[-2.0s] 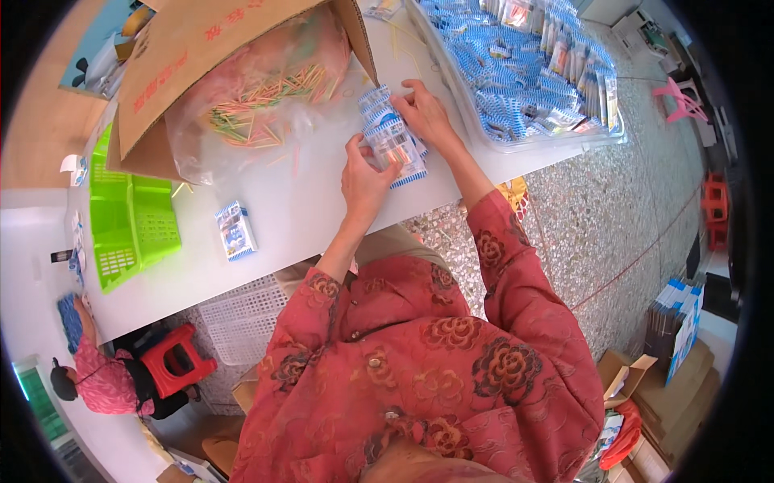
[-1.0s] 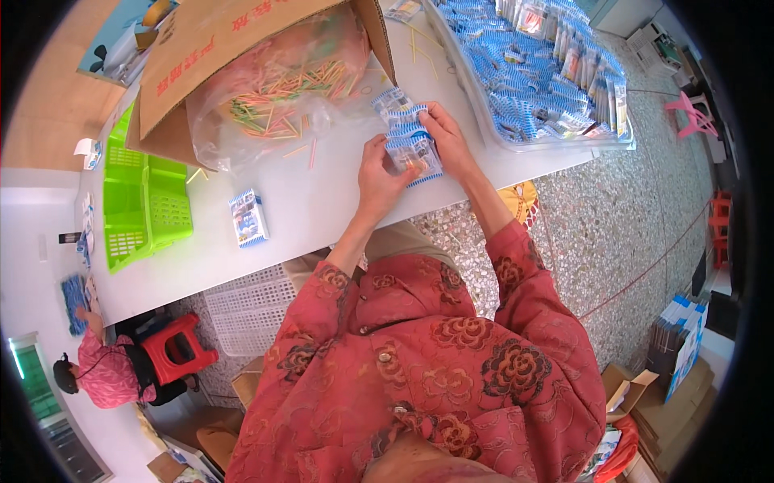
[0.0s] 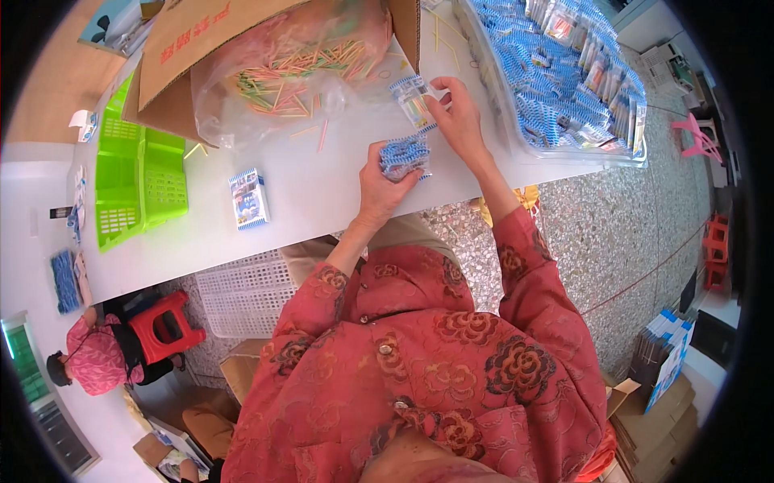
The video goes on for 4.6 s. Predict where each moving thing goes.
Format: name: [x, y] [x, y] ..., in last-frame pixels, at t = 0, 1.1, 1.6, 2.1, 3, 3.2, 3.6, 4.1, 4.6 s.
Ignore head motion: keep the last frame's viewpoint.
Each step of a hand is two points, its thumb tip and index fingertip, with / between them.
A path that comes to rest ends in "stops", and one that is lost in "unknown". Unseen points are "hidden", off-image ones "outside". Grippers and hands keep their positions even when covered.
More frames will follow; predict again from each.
stack of filled blue-striped packets: [404, 157] [407, 164] [400, 159] [409, 166] [531, 48] [567, 16] [560, 30] [560, 36] [554, 30]
blue-striped plastic packet: [416, 103] [413, 142] hidden hidden hidden hidden hidden hidden hidden
left hand: [419, 172]/[393, 148] [420, 174]/[400, 144] [416, 179]/[377, 125] [416, 190]/[399, 141] [408, 182]/[389, 139] [385, 191]/[374, 161] [377, 198]/[371, 172] [375, 198]/[372, 174] [381, 197]/[380, 182]
right hand: [423, 102]/[430, 88] [426, 148]/[422, 138] [409, 180]/[402, 135] [413, 185]/[408, 153] [530, 73]/[529, 33] [566, 31]/[563, 2] [560, 35]/outside [574, 46]/[547, 19] [558, 31]/[539, 8]

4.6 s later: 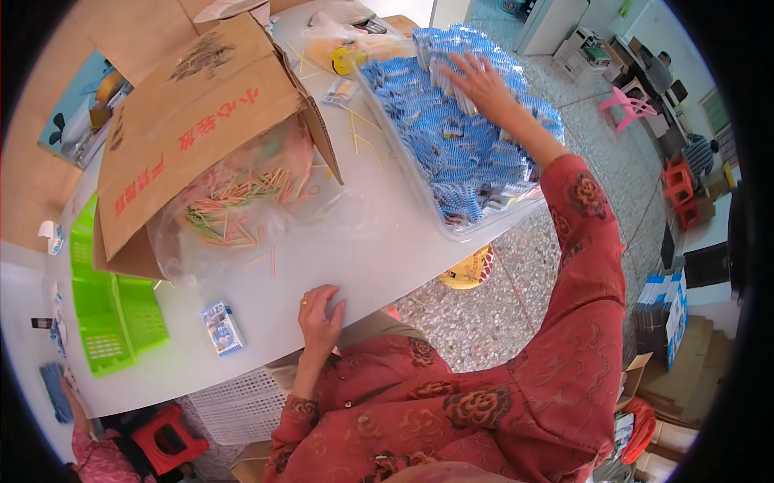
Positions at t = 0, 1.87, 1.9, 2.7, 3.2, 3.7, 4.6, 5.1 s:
blue-striped plastic packet: [221, 327] [219, 320] [219, 321] [236, 345] [244, 360] [248, 364] [258, 348] [262, 338]
left hand: [338, 303]/[334, 291] [245, 318]/[213, 320] [245, 318]/[214, 320] [243, 334]/[244, 336] [261, 344]/[260, 348] [270, 347]/[263, 352] [279, 341]/[272, 339] [274, 334]/[266, 323]
right hand: [467, 86]/[444, 70] [236, 306]/[217, 286] [235, 306]/[216, 287] [235, 330]/[239, 317] [251, 343]/[237, 333] [269, 357]/[253, 353] [281, 346]/[277, 348] [266, 218]/[259, 214]

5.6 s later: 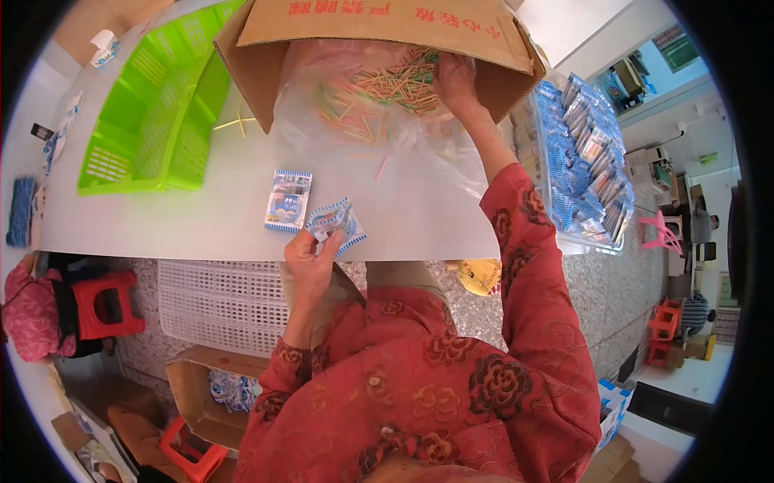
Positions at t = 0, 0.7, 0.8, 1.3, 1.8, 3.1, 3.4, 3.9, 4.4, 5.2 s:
blue-striped plastic packet: [335, 226] [354, 229] [353, 228] [353, 228] [346, 227] [386, 205] [388, 185] [387, 180] [382, 184] [383, 186]
bunch of colored sticks: hidden hidden hidden hidden [427, 99] [416, 167] [410, 163] [405, 169] [384, 178] [383, 191]
left hand: [338, 235]/[331, 216] [356, 239]/[352, 223] [356, 238]/[352, 222] [354, 238]/[350, 222] [347, 236]/[342, 219] [378, 213]/[372, 211] [379, 199]/[375, 193] [379, 192]/[377, 185] stops
right hand: [439, 68]/[438, 45] [433, 75]/[424, 66] [427, 75]/[420, 66] [424, 82]/[420, 73] [413, 114]/[418, 120] [400, 188]/[394, 180] [401, 163]/[390, 154] [398, 148]/[375, 149] [405, 163]/[382, 167] [403, 170]/[388, 147]

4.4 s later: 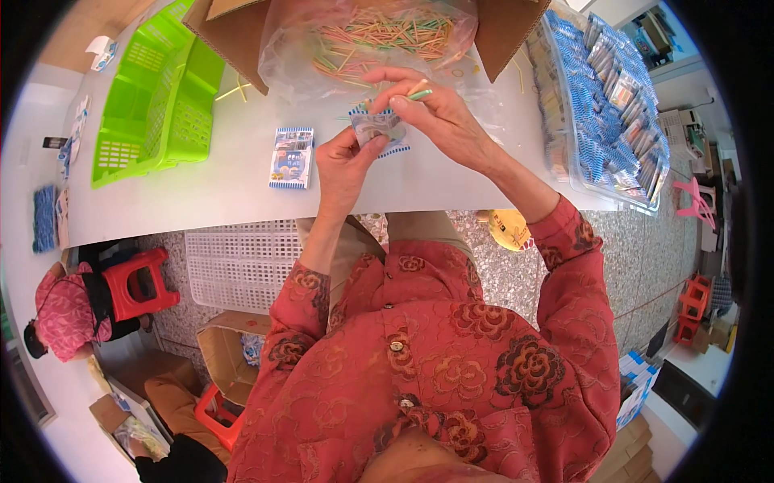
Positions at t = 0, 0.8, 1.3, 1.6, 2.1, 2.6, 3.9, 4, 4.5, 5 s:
blue-striped plastic packet: [379, 129] [378, 129] [388, 136] [376, 131] [390, 140] [446, 151] [484, 124] stops
blue-striped plastic packet: [291, 157] [291, 157] [291, 157] [291, 157] [291, 157] [291, 157] [294, 152] [292, 151] [287, 149] [309, 157]
bunch of colored sticks: [380, 123] [379, 135] [386, 146] [376, 143] [390, 152] [444, 161] [483, 130] stops
left hand: [381, 140]/[381, 128] [375, 140]/[377, 128] [368, 138]/[378, 134] [349, 132]/[363, 126] [375, 153]/[375, 144] [389, 170]/[387, 160] [297, 154]/[273, 148] [292, 154]/[269, 147] [276, 149]/[271, 149] [297, 160]/[302, 159]
right hand: [395, 103]/[374, 110] [399, 112]/[381, 90] [406, 106]/[392, 97] [403, 125]/[396, 121] [410, 135]/[404, 130] [443, 160]/[436, 146] [337, 145]/[330, 133] [332, 144]/[324, 132] [329, 141]/[322, 130] [319, 144]/[323, 139]

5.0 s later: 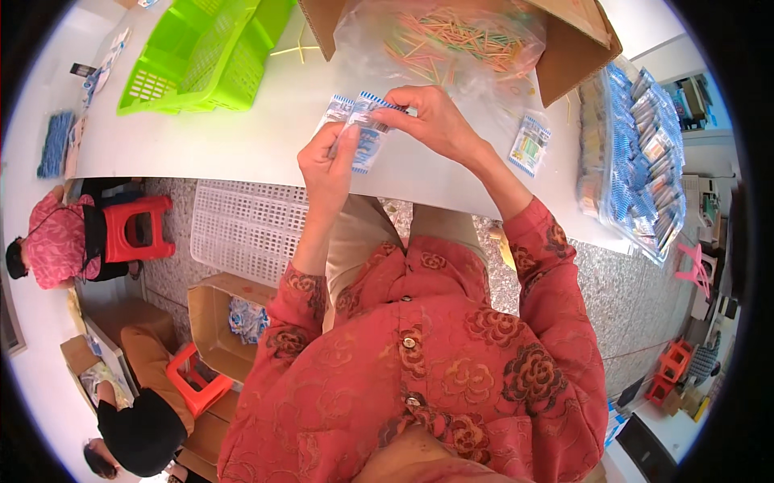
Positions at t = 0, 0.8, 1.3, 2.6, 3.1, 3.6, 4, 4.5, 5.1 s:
blue-striped plastic packet: [369, 130] [413, 149] [430, 164] [400, 161] stops
left hand: [353, 131]/[356, 132] [401, 159]/[390, 164] [415, 171]/[405, 168] [395, 174]/[390, 174] [397, 174]/[391, 175] [390, 175]/[387, 175] [396, 173]/[382, 177] [396, 172]/[386, 175] [393, 167]/[390, 167]
right hand: [379, 121]/[382, 118] [432, 154]/[427, 122] [432, 167]/[433, 161] [493, 8]/outside [483, 32]/[471, 20] [471, 26]/[460, 14] [474, 36]/[463, 21] [481, 33]/[477, 27] [481, 75]/[485, 77]

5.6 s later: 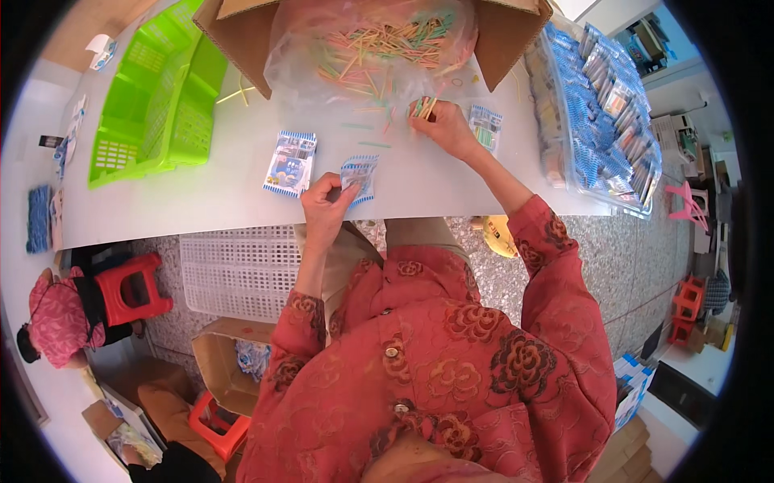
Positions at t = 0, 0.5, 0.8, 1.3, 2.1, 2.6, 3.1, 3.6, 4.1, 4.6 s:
blue-striped plastic packet: [358, 178] [376, 167] [383, 160] [391, 162] [384, 139] [379, 144] [367, 141] [345, 150] [375, 152] [343, 155]
bunch of colored sticks: [423, 110] [439, 82] [433, 96] [417, 115] [391, 114] [385, 115] [375, 123] [345, 135] [379, 136] [343, 137]
long pink stick: hidden [453, 77] [452, 77] [430, 97] [416, 167] [416, 167] [416, 167] [402, 186] hidden hidden
left hand: [353, 185]/[347, 191] [371, 175]/[365, 177] [377, 169]/[370, 169] [382, 172]/[375, 170] [378, 146]/[374, 144] [373, 155]/[368, 154] [365, 154]/[359, 153] [344, 161]/[340, 155] [370, 166]/[362, 166] [343, 168]/[338, 165]
right hand: [409, 121]/[411, 121] [418, 95]/[418, 100] [414, 117]/[413, 120] [405, 138]/[405, 138] [396, 89]/[381, 97] [399, 73]/[368, 85] [402, 116]/[388, 105] [432, 179]/[430, 173] [487, 123]/[494, 91] [418, 135]/[405, 122]

